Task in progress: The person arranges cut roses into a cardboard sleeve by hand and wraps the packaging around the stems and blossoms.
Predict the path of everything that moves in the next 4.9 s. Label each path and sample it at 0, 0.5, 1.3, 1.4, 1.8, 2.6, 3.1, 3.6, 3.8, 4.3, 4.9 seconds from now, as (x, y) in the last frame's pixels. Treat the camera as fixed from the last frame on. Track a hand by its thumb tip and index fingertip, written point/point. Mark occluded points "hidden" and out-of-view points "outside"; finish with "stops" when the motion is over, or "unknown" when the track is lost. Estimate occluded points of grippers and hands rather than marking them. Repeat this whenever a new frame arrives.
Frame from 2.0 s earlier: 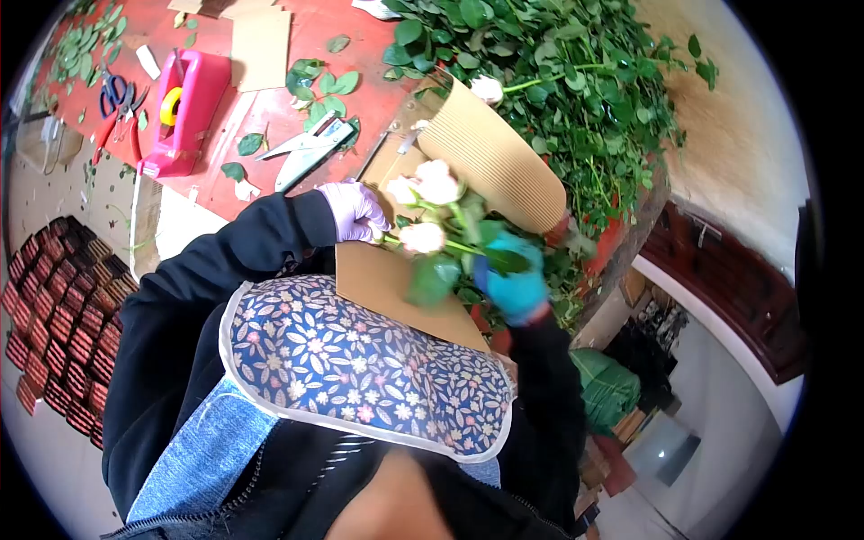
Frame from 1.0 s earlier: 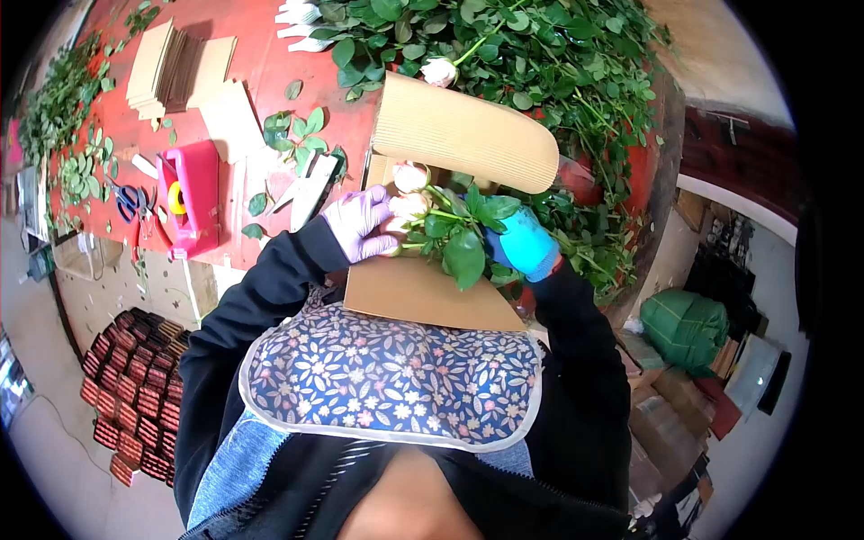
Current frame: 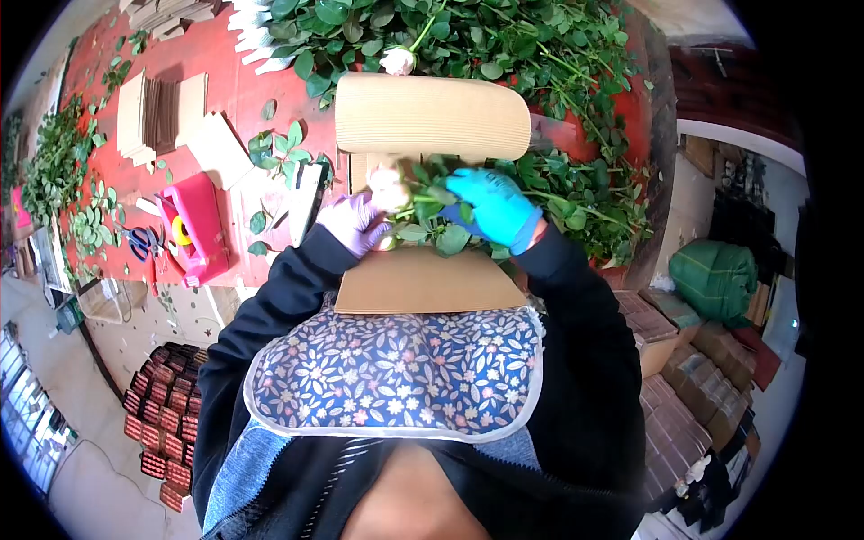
bunch of pale pink roses: (421, 207) (422, 213) (412, 209) (411, 206) (412, 204) (429, 213) (412, 206) (417, 207) (418, 206) (431, 216) (453, 203)
left hand: (388, 231)/(392, 215) (371, 207)/(376, 187) (379, 192)/(378, 178) (385, 194)/(383, 183) (389, 191)/(387, 182) (389, 207)/(381, 202) (384, 210)/(379, 204) (387, 208)/(389, 193) (383, 201)/(389, 184) (383, 231)/(396, 198) (376, 226)/(396, 191)
right hand: (450, 211)/(445, 186) (457, 234)/(422, 210) (438, 221)/(404, 216) (435, 216)/(412, 210) (444, 216)/(411, 208) (492, 215)/(466, 185) (464, 201)/(424, 162) (449, 192)/(424, 176) (447, 192)/(424, 170) (454, 196)/(452, 167) (545, 219)/(539, 201)

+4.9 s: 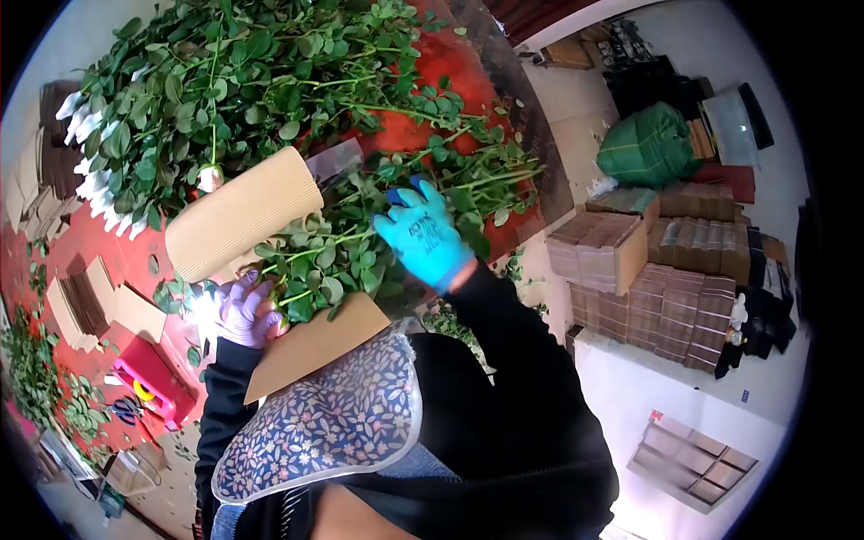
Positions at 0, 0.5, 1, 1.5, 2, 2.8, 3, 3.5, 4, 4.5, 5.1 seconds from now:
pale pink long-stemmed rose: (211, 175) (211, 175) (211, 175) (211, 175) (211, 175) (211, 175) (211, 175) (211, 175) (211, 175) (220, 173) outside
bunch of pale pink roses: (311, 267) (310, 264) (312, 263) (314, 266) (330, 264) (332, 261) (329, 260) (312, 268) (297, 278) (294, 307) (294, 307)
right hand: (395, 231)/(382, 219) (385, 220)/(384, 216) (383, 222)/(381, 218) (391, 252)/(388, 226) (518, 210)/(528, 191) (488, 222)/(485, 210) (501, 236)/(503, 222) (502, 127)/(495, 113) (497, 144)/(484, 127) (210, 127)/(195, 122) (226, 13)/outside

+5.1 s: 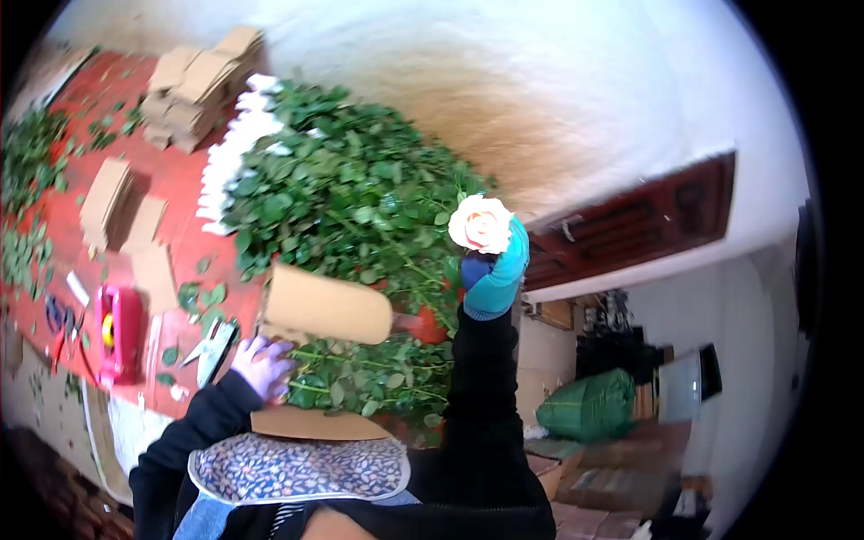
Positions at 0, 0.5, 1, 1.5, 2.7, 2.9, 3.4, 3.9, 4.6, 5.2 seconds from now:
pale pink long-stemmed rose: (481, 225) (311, 328) (290, 359) (278, 362) (299, 339) (306, 335) (302, 324) (303, 318) (316, 314) (311, 322)
left hand: (282, 389)/(295, 365) (283, 383)/(292, 357) (284, 376)/(290, 348) (291, 374)/(285, 351) (299, 358)/(294, 341) (289, 354)/(291, 345) (296, 343)/(290, 331) (298, 358)/(285, 343) (289, 345)/(286, 346) (298, 347)/(297, 342)
right hand: (461, 233)/(486, 221) (337, 341)/(328, 329) (307, 368)/(314, 362) (303, 369)/(307, 363) (312, 351)/(299, 345) (312, 359)/(300, 348) (313, 348)/(306, 349) (310, 336)/(300, 335) (323, 339)/(307, 336) (313, 348)/(298, 339)

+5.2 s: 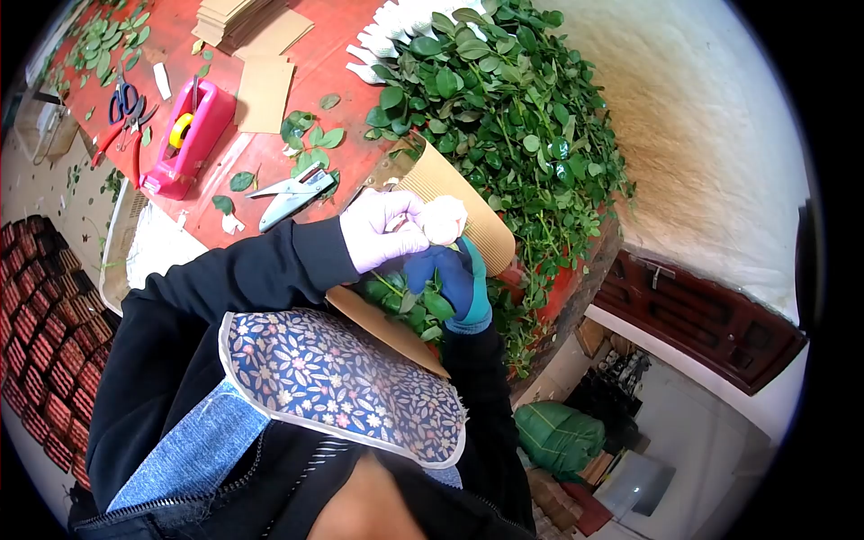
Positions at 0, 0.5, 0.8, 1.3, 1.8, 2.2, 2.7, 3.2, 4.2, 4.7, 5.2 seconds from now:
pale pink long-stemmed rose: (444, 220) (395, 248) (369, 257) (364, 287) (401, 229) (398, 228) (405, 226) (391, 217) stops
left hand: (424, 242)/(422, 235) (384, 209)/(397, 214) (366, 278)/(374, 241) (386, 267)/(378, 268) (258, 236)/(254, 233) (192, 305)/(186, 297) (371, 254)/(383, 244) (368, 259)/(380, 243) (375, 256)/(396, 244) (385, 247)/(391, 235) (381, 247)/(393, 236)
right hand: (433, 250)/(418, 231) (412, 276)/(415, 263) (396, 285)/(395, 268) (403, 296)/(397, 282) (420, 258)/(424, 239) (414, 253)/(419, 229) (417, 251)/(425, 226) (407, 233)/(412, 222) (406, 256)/(410, 229) (396, 257)/(411, 220) (403, 253)/(412, 234)

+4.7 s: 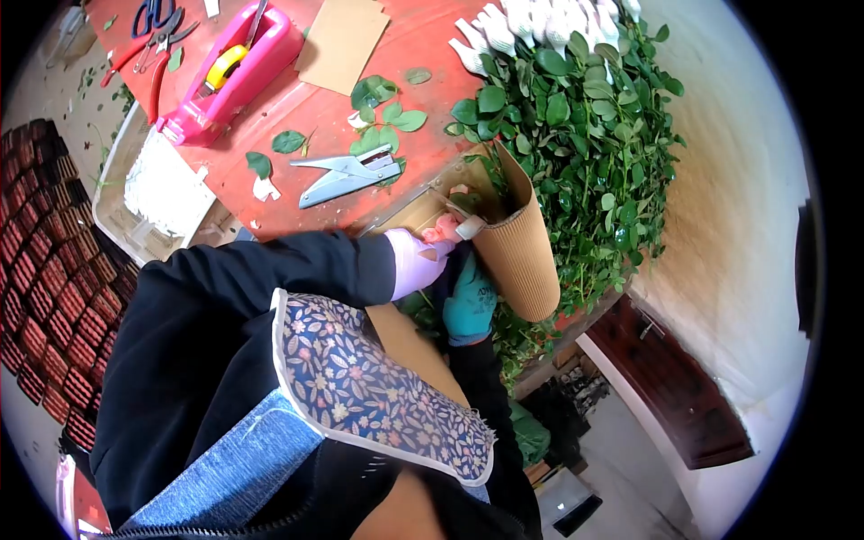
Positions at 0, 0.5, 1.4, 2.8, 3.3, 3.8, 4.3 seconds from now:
bunch of pale pink roses: (424, 308) (424, 308) (424, 308) (433, 284) (435, 284) (439, 276) (441, 281)
left hand: (438, 261)/(447, 249) (435, 261)/(448, 251) (411, 219)/(432, 220) (419, 257)/(446, 239) (410, 267)/(448, 237) (404, 266)/(445, 235) (394, 266)/(430, 262)
right hand: (441, 267)/(468, 236) (449, 265)/(462, 246) (454, 264)/(460, 262) (425, 274)/(425, 273) (421, 282)/(424, 282) (406, 287)/(406, 287) (406, 293)/(409, 286)

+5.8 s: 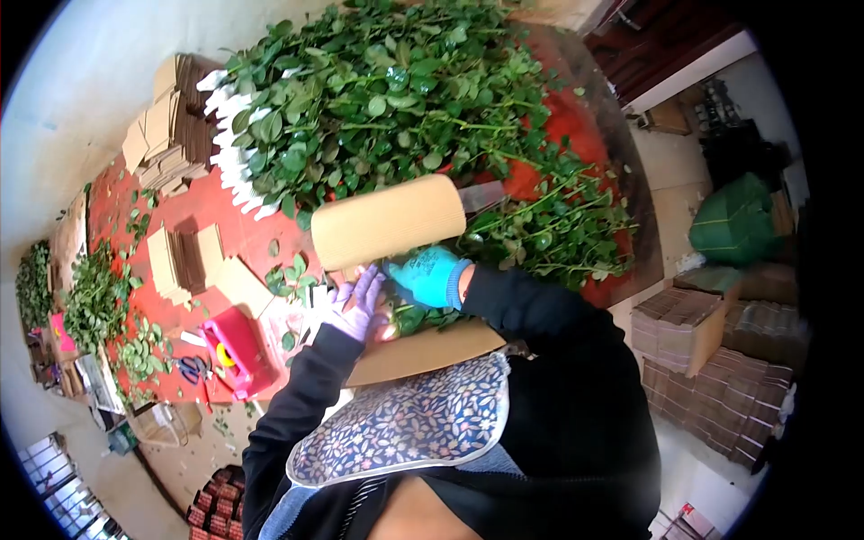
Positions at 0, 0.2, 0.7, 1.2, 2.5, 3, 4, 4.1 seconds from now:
curled corrugated cardboard wrap: (389, 223) (389, 223) (376, 246) (378, 272) (394, 241) (378, 236) stops
small flat cardboard divider: (244, 288) (244, 288) (244, 288) (244, 288) (384, 293) (369, 298) stops
left hand: (381, 320)/(376, 276) (383, 320)/(377, 276) (358, 313)/(353, 278) (336, 310)/(335, 289) (359, 304)/(362, 297) (342, 315)/(343, 319) (339, 318)/(333, 301) (357, 311)/(344, 287)
right hand: (405, 285)/(397, 271) (418, 253)/(415, 232) (455, 181)/(399, 179) (363, 299)/(357, 271) (397, 311)/(389, 294) (374, 330)/(347, 293) (385, 319)/(360, 281) (384, 318)/(362, 280)

